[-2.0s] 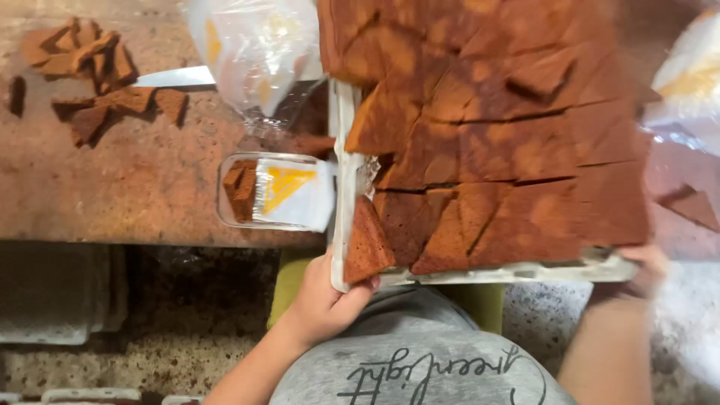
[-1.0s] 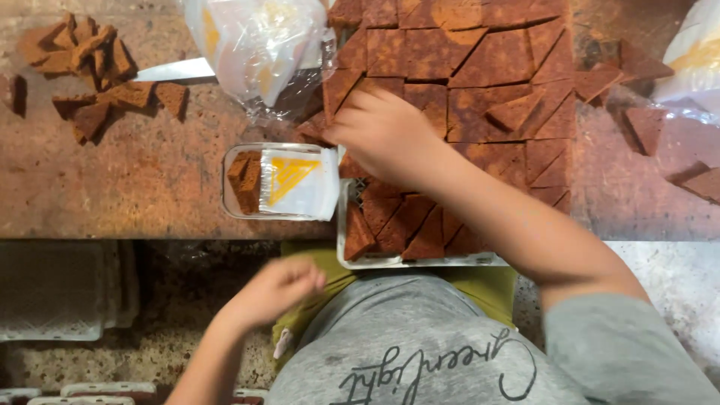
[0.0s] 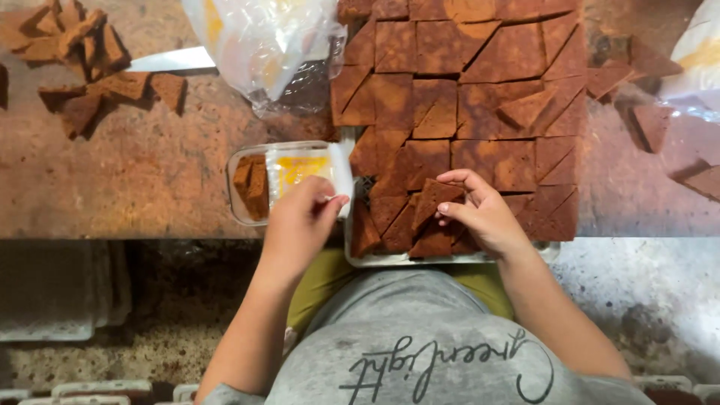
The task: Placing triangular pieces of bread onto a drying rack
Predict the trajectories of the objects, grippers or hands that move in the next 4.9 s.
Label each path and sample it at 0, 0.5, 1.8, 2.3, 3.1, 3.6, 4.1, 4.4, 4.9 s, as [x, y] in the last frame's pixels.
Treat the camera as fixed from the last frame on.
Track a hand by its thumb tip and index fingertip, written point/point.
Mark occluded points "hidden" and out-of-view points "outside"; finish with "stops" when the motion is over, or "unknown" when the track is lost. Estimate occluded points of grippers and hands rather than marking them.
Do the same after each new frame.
triangular brown bread piece: [433, 202] [342, 184] hidden hidden hidden hidden hidden hidden hidden
triangular brown bread piece: hidden hidden [362, 178] [394, 152] hidden hidden hidden hidden hidden
triangular brown bread piece: [389, 152] [389, 152] [389, 152] [373, 160] [347, 174] hidden hidden hidden hidden
triangular brown bread piece: hidden hidden hidden hidden hidden [385, 187] [365, 175] [415, 147] hidden
triangular brown bread piece: [363, 233] [363, 233] [363, 233] [363, 233] [363, 233] [363, 233] [363, 233] [364, 220] [365, 199]
clear bag with yellow print: [309, 175] [356, 177] hidden hidden hidden hidden hidden hidden hidden
clear bag with yellow print: hidden hidden [334, 148] [410, 163] hidden hidden hidden hidden hidden
clear bag with yellow print: hidden hidden hidden hidden hidden [314, 183] [342, 164] [416, 162] hidden
left hand: [344, 200]/[332, 195] [377, 228]/[401, 186] [355, 200]/[367, 152] [365, 218]/[380, 184] [339, 195]/[344, 144] [339, 213]/[341, 207] [346, 195]/[361, 146] [368, 214]/[397, 178] [316, 199]/[322, 188]
right hand: [441, 210]/[441, 181] [378, 211]/[363, 190] [394, 205]/[364, 172] [418, 178]/[425, 184] [385, 209]/[350, 181] [395, 158]/[374, 158] [403, 201]/[371, 169] [440, 173]/[437, 183] [375, 239]/[362, 227]

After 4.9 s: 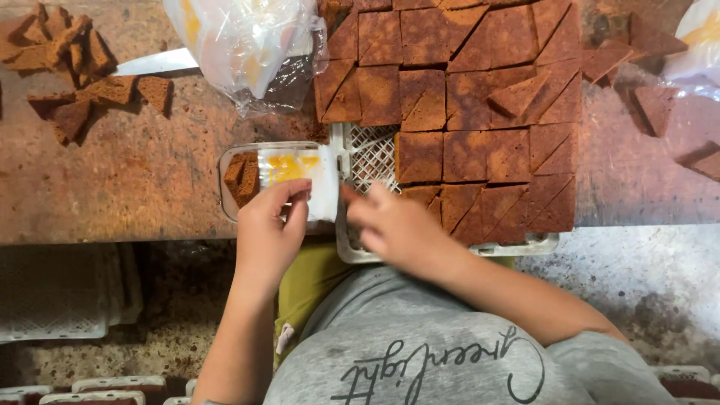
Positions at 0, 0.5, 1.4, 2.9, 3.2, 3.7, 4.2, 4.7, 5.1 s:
triangular brown bread piece: [352, 195] [359, 173] hidden hidden hidden hidden hidden hidden hidden
triangular brown bread piece: [416, 88] [416, 88] [416, 88] hidden [414, 89] [448, 67] [422, 145] [383, 119] hidden
clear bag with yellow print: [298, 178] [365, 166] hidden hidden hidden hidden hidden hidden hidden
clear bag with yellow print: hidden hidden hidden hidden [296, 179] [294, 177] [295, 169] [387, 126] hidden
left hand: [303, 196]/[308, 185] [400, 236]/[429, 204] [343, 195]/[356, 155] [320, 191]/[331, 171] [326, 208]/[320, 204] [316, 187]/[320, 176] [322, 185]/[325, 151] [326, 199]/[345, 171] [312, 200]/[314, 196]
right hand: [364, 235]/[351, 223] [395, 211]/[383, 197] [374, 212]/[347, 188] [433, 142]/[394, 114] [411, 118]/[422, 75] [442, 83]/[475, 80] [452, 165]/[461, 139] [414, 133]/[388, 142] [438, 141]/[428, 102]

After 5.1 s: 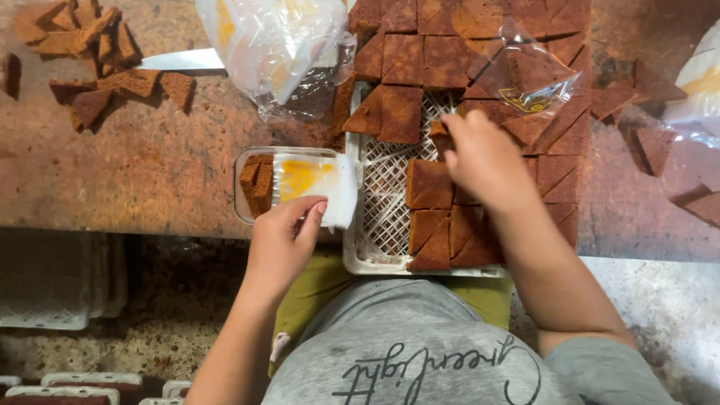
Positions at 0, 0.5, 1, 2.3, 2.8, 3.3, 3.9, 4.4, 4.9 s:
triangular brown bread piece: [442, 135] [371, 179] hidden hidden hidden hidden hidden hidden hidden
triangular brown bread piece: [422, 177] [422, 177] [422, 177] [359, 182] hidden hidden hidden hidden hidden
triangular brown bread piece: [439, 195] [439, 195] [439, 195] [439, 195] [406, 173] [372, 196] hidden hidden hidden
triangular brown bread piece: [423, 226] [423, 226] [423, 226] [423, 226] [423, 226] [423, 227] [423, 229] [420, 239] [384, 179]
clear bag with yellow print: [315, 186] [335, 150] hidden hidden hidden hidden hidden hidden hidden
clear bag with yellow print: hidden hidden [315, 184] [363, 180] hidden hidden hidden hidden hidden
clear bag with yellow print: hidden hidden hidden hidden [315, 184] [331, 157] hidden hidden hidden
clear bag with yellow print: hidden hidden hidden hidden hidden hidden [315, 187] [320, 186] [393, 174]
left hand: [327, 207]/[329, 203] [348, 197]/[363, 149] [338, 216]/[337, 211] [400, 244]/[431, 207] [338, 217]/[331, 214] [360, 213]/[374, 167] [325, 211]/[328, 213] [332, 208]/[352, 177] [425, 249]/[455, 219]
right hand: [451, 160]/[445, 122] [407, 220]/[371, 178] [439, 169]/[435, 133] [396, 223]/[374, 181] [432, 192]/[398, 147] [394, 213]/[363, 184] [417, 255]/[424, 213] [418, 260]/[416, 227] [408, 209]/[398, 165]

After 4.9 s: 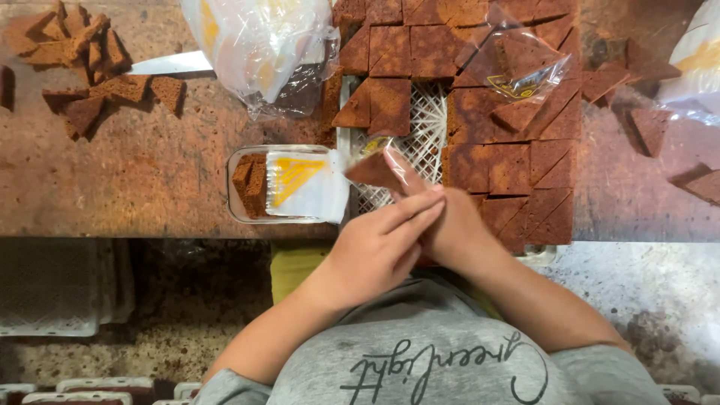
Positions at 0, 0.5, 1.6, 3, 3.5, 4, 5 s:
triangular brown bread piece: hidden hidden [463, 108] [463, 108] [468, 106] [400, 180] hidden
clear bag with yellow print: hidden hidden hidden [306, 181] [308, 183] [392, 195] hidden
left hand: [418, 238]/[445, 206] [318, 197]/[320, 196] [325, 211]/[323, 210] [306, 208]/[318, 196] [308, 209]/[322, 199] [394, 226]/[407, 211] [331, 215]/[339, 202]
right hand: [399, 200]/[388, 156] [427, 264]/[398, 247] [520, 144]/[497, 116] [469, 77]/[493, 97] [480, 128]/[468, 87] [408, 201]/[409, 159] [460, 154]/[455, 85]

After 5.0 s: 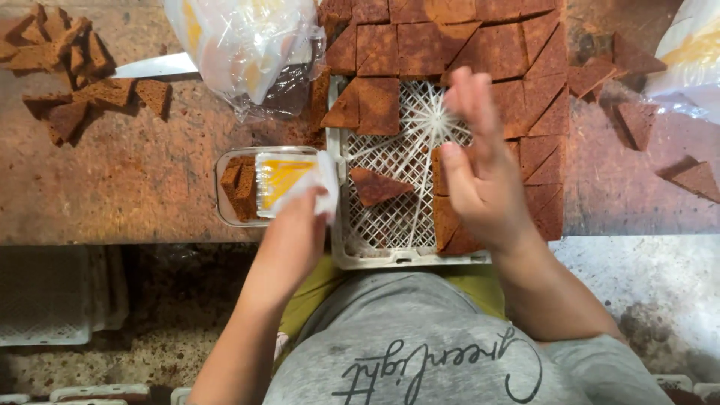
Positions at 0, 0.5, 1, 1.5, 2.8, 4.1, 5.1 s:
triangular brown bread piece: [378, 187] [353, 195] [370, 120] hidden hidden hidden hidden
triangular brown bread piece: hidden [445, 163] [453, 143] [459, 131] hidden hidden hidden
triangular brown bread piece: hidden [461, 179] [461, 179] [461, 179] [403, 146] hidden hidden
triangular brown bread piece: [444, 219] [444, 219] [444, 219] [444, 219] [444, 219] [405, 189] hidden
clear bag with yellow print: [302, 182] [295, 181] [392, 130] hidden hidden hidden hidden
left hand: [323, 215]/[331, 202] [311, 207]/[320, 178] [329, 204]/[346, 185] [313, 208]/[316, 211] [314, 210]/[319, 200] [347, 210]/[363, 165] [323, 205]/[330, 194]
right hand: [449, 151]/[442, 82] [375, 223]/[354, 195] [448, 168]/[428, 124] [460, 151]/[483, 135] [404, 161]/[395, 136] [432, 226]/[425, 196] [428, 202]/[433, 166]

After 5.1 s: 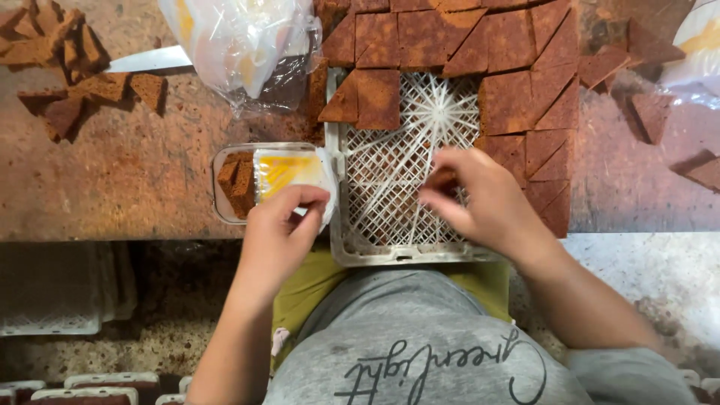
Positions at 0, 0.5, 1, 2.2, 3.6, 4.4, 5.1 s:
triangular brown bread piece: [443, 180] [379, 176] hidden hidden hidden hidden hidden
triangular brown bread piece: [561, 110] [561, 110] [562, 110] [367, 198] hidden hidden hidden
triangular brown bread piece: hidden hidden hidden [552, 90] [552, 90] [568, 73] [406, 38]
clear bag with yellow print: [295, 180] [390, 182] hidden hidden hidden hidden hidden
clear bag with yellow print: hidden hidden hidden hidden hidden [292, 180] [409, 49]
left hand: [323, 203]/[329, 192] [367, 234]/[399, 204] [313, 221]/[318, 212] [354, 212]/[368, 165] [374, 227]/[396, 186] [316, 212]/[324, 196] [330, 208]/[333, 185]
right hand: [430, 199]/[435, 163] [416, 184]/[378, 160] [565, 115]/[586, 115] [382, 220]/[364, 197] [373, 208]/[364, 188] [572, 92]/[589, 63] [458, 151]/[474, 101]

